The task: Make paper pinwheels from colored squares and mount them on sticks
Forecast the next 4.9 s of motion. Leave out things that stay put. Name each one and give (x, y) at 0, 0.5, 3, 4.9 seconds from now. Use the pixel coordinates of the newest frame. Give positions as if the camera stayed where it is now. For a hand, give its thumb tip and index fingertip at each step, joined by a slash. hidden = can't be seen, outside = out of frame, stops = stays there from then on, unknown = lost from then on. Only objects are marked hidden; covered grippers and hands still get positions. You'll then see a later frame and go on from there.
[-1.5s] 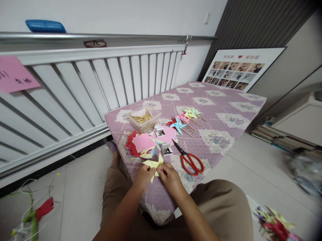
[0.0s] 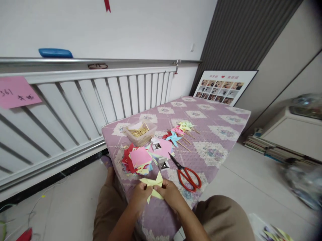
right hand: (153, 186)/(152, 186) (154, 191)/(155, 191) (154, 189)/(153, 190) (171, 177)/(168, 179)

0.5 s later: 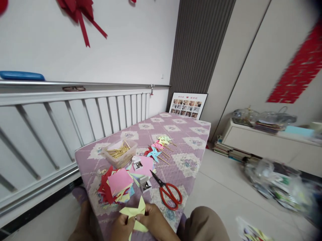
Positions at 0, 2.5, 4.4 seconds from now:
right hand: (134, 218)/(135, 218) (133, 216)/(133, 217) (150, 197)/(148, 199)

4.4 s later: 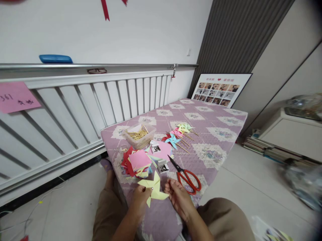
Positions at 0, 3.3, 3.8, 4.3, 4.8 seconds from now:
yellow paper pinwheel: hidden (151, 181) (153, 179) (154, 178) (152, 173)
right hand: (170, 180)/(168, 182) (176, 149)/(174, 149) (177, 152)/(175, 152) (170, 155)/(169, 161) (164, 162)/(164, 170)

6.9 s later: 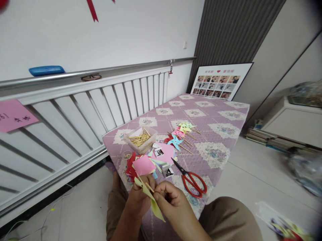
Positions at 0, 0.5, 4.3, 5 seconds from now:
yellow paper pinwheel: (149, 195) (148, 197) (183, 139) (181, 142)
wooden stick: (152, 189) (152, 191) (190, 146) (189, 148)
right hand: (154, 193)/(157, 199) (156, 194)/(155, 201) (195, 147)/(193, 149) (194, 149)/(192, 150)

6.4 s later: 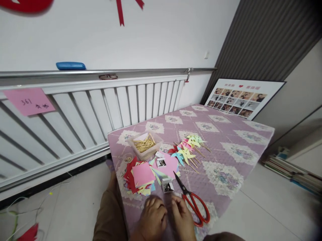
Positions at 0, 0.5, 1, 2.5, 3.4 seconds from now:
pink paper square: (143, 175) (143, 175) (144, 172) (160, 212) (159, 210)
left hand: (163, 216)/(167, 216) (144, 179)/(146, 175) (145, 183)/(143, 174) (146, 216)/(158, 211) (145, 208)/(144, 192)
right hand: (174, 200)/(171, 198) (165, 206)/(163, 207) (165, 207)/(162, 208) (168, 208)/(169, 194) (167, 224)/(163, 221)

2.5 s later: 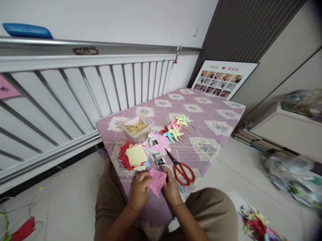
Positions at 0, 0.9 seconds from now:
left hand: (145, 187)/(155, 181) (143, 180)/(141, 168)
right hand: (163, 177)/(163, 167) (163, 188)/(160, 187)

